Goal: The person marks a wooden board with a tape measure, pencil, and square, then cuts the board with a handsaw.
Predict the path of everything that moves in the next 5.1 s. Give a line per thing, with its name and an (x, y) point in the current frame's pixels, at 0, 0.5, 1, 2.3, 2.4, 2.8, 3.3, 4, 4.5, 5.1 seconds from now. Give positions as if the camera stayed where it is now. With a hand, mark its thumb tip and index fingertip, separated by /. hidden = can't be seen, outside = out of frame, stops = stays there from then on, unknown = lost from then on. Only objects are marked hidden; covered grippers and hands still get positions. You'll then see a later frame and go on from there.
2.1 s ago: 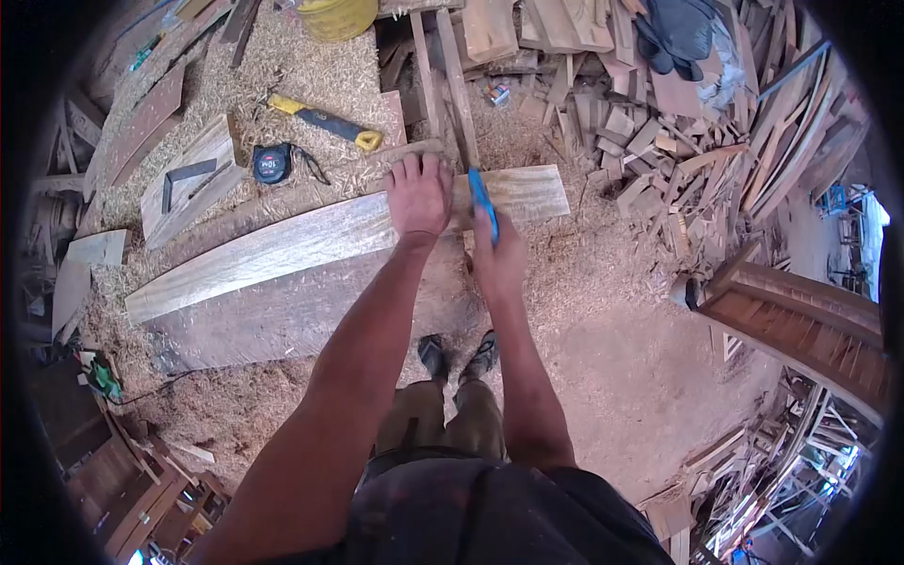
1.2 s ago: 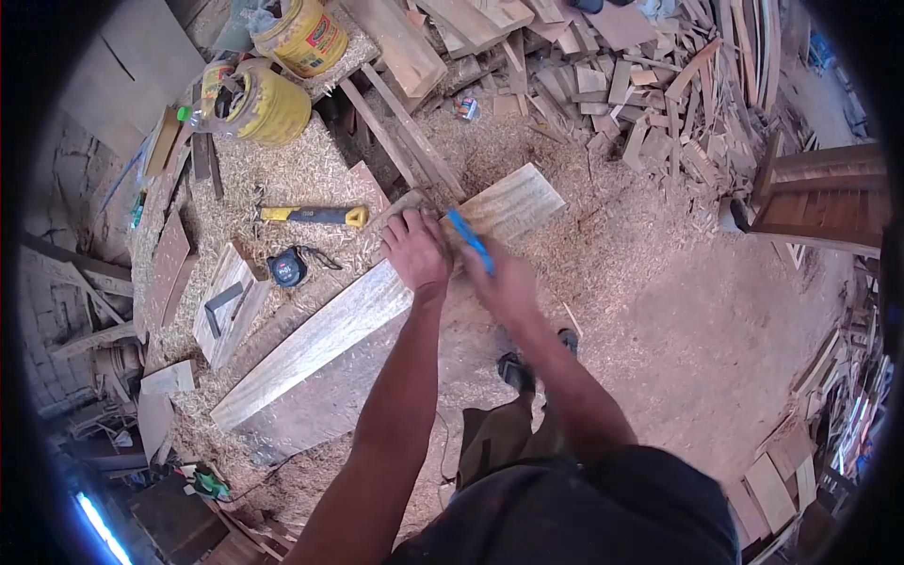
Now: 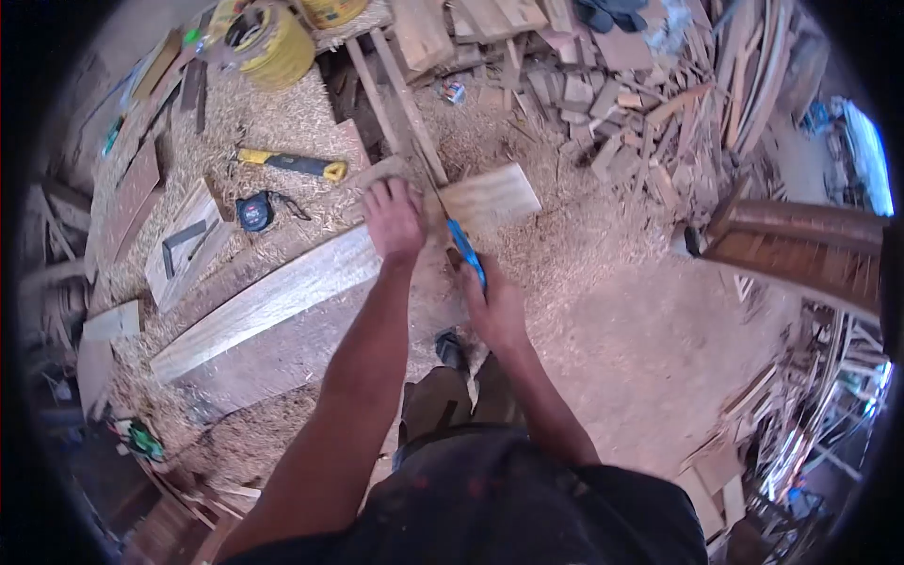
long pale wooden board: (342, 263) (327, 257) (330, 256) (319, 261) (318, 259) (325, 259) (330, 254) (343, 250) (339, 253) (330, 256)
handsaw with blue handle: (453, 227) (425, 175) (424, 174) (494, 314) (471, 262) (504, 324) (501, 323) (444, 200) stops
left hand: (414, 187)/(400, 185) (406, 171)/(393, 175) (405, 168)/(392, 171) (404, 171)/(392, 173) (404, 171)/(392, 174) (405, 171)/(393, 173) (405, 168)/(394, 172) (406, 167)/(394, 170) (404, 171)/(391, 172) (405, 175)/(395, 177)
right hand: (467, 270)/(473, 257) (436, 201)/(441, 201) (431, 191)/(443, 199) (513, 354)/(515, 338) (488, 300)/(492, 295) (517, 361)/(525, 343) (520, 377)/(524, 356) (453, 228)/(462, 226) (444, 218)/(453, 219) (448, 223)/(458, 233)

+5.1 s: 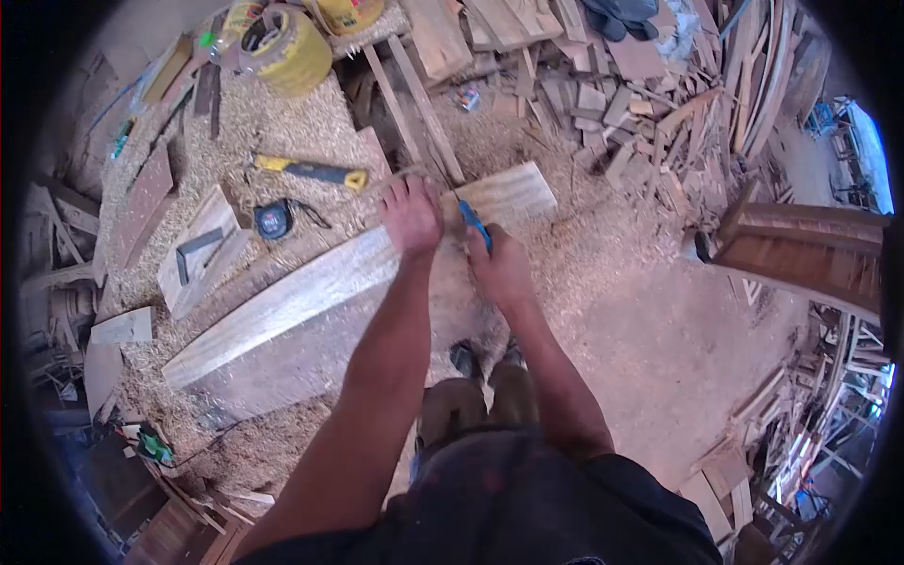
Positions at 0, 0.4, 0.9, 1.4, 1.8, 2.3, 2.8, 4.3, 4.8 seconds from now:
long pale wooden board: (353, 266) (351, 266) (352, 265) (350, 267) (348, 267) (353, 265) (356, 263) (303, 357) (299, 427)
handsaw with blue handle: (465, 210) (462, 207) (463, 209) (464, 210) (499, 294) (506, 307) (513, 312) (344, 199) (344, 199)
left hand: (429, 185)/(418, 186) (427, 178)/(415, 180) (426, 177)/(415, 178) (427, 178)/(416, 182) (428, 183)/(418, 185) (427, 181)/(416, 181) (429, 181)/(415, 183) (457, 344)/(434, 360) (450, 422)/(458, 405)
right hand: (474, 234)/(483, 243) (470, 229)/(478, 232) (473, 237)/(482, 240) (472, 238)/(482, 234) (511, 339)/(519, 324) (519, 350)/(527, 337) (523, 345)/(527, 338) (423, 299)/(399, 275) (460, 415)/(446, 396)

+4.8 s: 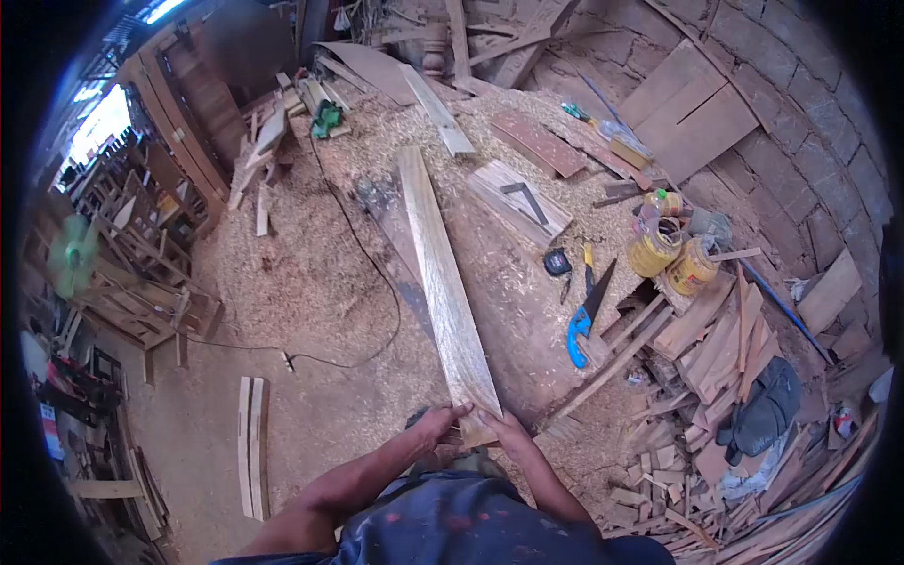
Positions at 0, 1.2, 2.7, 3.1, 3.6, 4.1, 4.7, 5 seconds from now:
long pale wooden board: (444, 287) (437, 243) (429, 238) (418, 234) (446, 259) (499, 313) (484, 289) (470, 268)
left hand: (469, 405)/(471, 412) (394, 332)/(438, 303) (386, 316)/(433, 285) (381, 312)/(425, 281) (438, 331)/(466, 305) (465, 416)/(453, 412) (436, 287)/(449, 261) (442, 244)/(477, 224)
right hand: (478, 411)/(478, 401) (486, 369)/(502, 302) (490, 352)/(523, 297) (490, 343)/(523, 284) (520, 367)/(548, 310) (570, 421)/(573, 412) (694, 294)/(702, 279) (588, 198)/(592, 183)

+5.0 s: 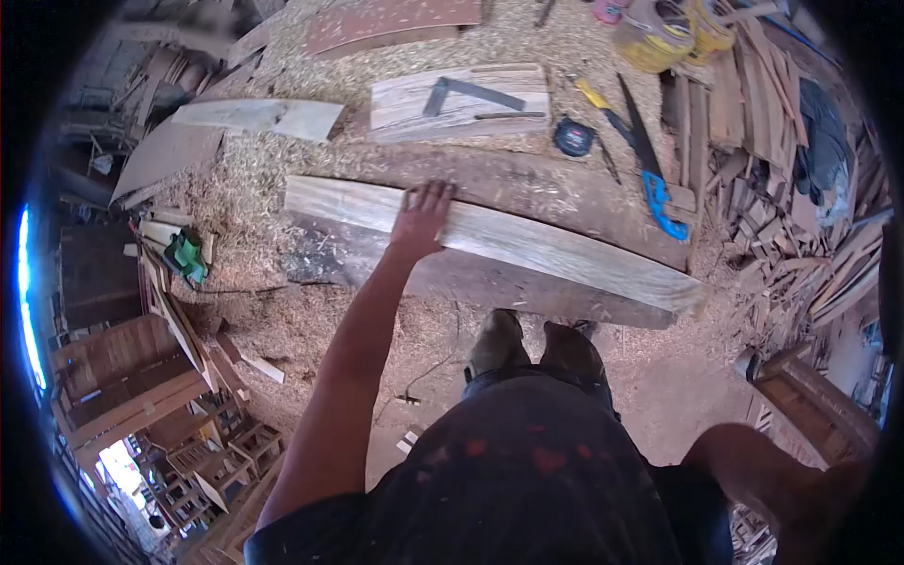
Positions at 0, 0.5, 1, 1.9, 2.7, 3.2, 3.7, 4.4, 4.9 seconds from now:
long pale wooden board: (494, 236) (523, 257) (532, 258) (547, 257) (509, 244) stops
black and blue tape measure: (573, 137) (573, 137) (573, 137) (573, 137) (573, 137) (593, 140) (562, 243) (641, 307) (615, 281)
yellow pencil: hidden (557, 260) (522, 257) (556, 272) (615, 367) (651, 369) (641, 292) (667, 303) (670, 290)
left hand: (440, 244)/(449, 186) (491, 276)/(502, 217) (489, 279)/(502, 217) (490, 279)/(505, 216) (445, 192)/(454, 155) (582, 156)/(612, 130) (578, 248)/(548, 244) (648, 328)/(659, 286) (628, 291)/(628, 262)
right hand: (830, 427)/(844, 410) (567, 283)/(561, 257) (536, 288)/(527, 260) (565, 299)/(560, 274) (615, 357)/(601, 371) (656, 361)/(640, 358) (647, 284)/(638, 269) (655, 304)/(653, 298) (656, 289)/(655, 284)

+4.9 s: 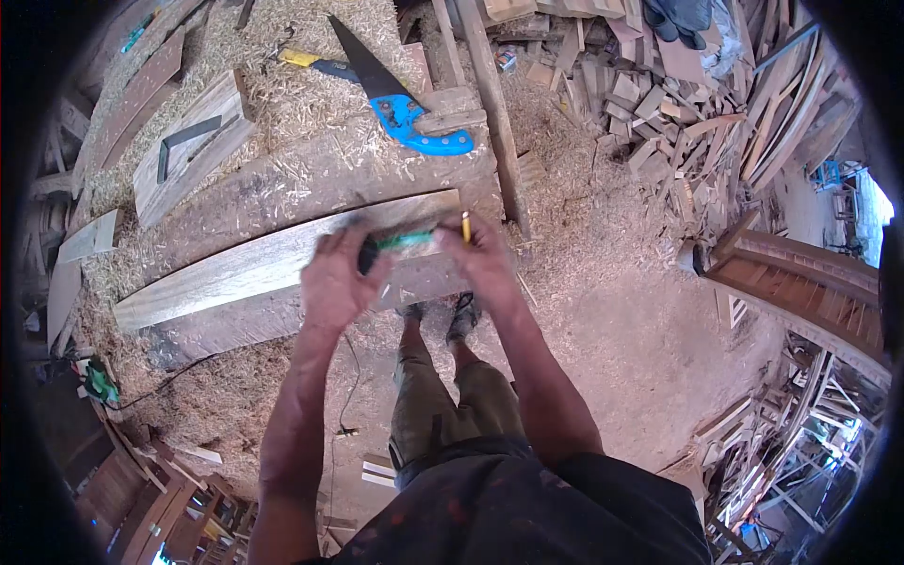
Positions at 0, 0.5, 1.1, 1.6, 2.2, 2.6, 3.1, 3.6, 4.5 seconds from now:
black and blue tape measure: (366, 254) (294, 233) (293, 236) (292, 236) (292, 232) (302, 267) stops
yellow pencil: (466, 227) (485, 204) (468, 226) (467, 226) (468, 232) (521, 303) (472, 280) (469, 276) (470, 301)
left hand: (387, 260)/(370, 223) (312, 237)/(309, 209) (310, 239)/(309, 212) (310, 239)/(309, 212) (314, 236)/(309, 211) (323, 274)/(324, 246) (318, 273)/(318, 244) stops
right hand: (440, 236)/(441, 230) (467, 199)/(466, 203) (461, 223)/(458, 209) (460, 226)/(458, 209) (456, 225)/(455, 212) (498, 287)/(492, 279) (463, 273)/(463, 251) (462, 270)/(458, 248) (455, 289)/(452, 272)

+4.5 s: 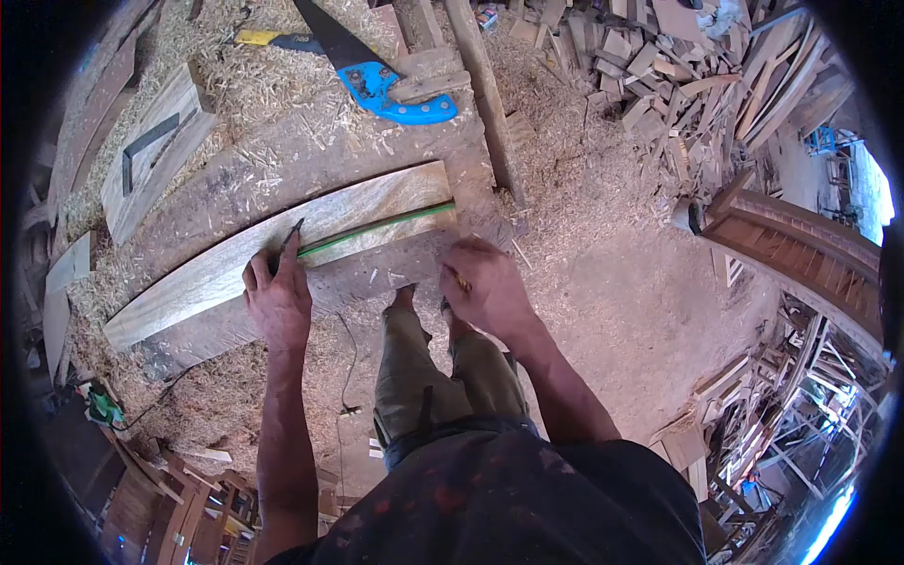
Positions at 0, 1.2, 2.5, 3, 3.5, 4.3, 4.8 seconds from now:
black and blue tape measure: (275, 261) (199, 223) stops
metal try square: (144, 141) (145, 148) (421, 209) (422, 209) (421, 210) (413, 207) (155, 121)
yellow pencil: (465, 284) hidden (529, 347) (490, 309) (468, 247) (471, 228) hidden
left hand: (294, 264)/(294, 232) (126, 169)/(116, 179) (401, 176)/(393, 151) (402, 175)/(394, 149) (405, 178)/(394, 151) (407, 182)/(392, 152) (141, 136)/(124, 149)
right hand: (448, 272)/(442, 253) (466, 320)/(465, 312) (516, 337)/(516, 334) (500, 320)/(494, 307) (475, 266)/(472, 235) (483, 268)/(487, 243) unknown

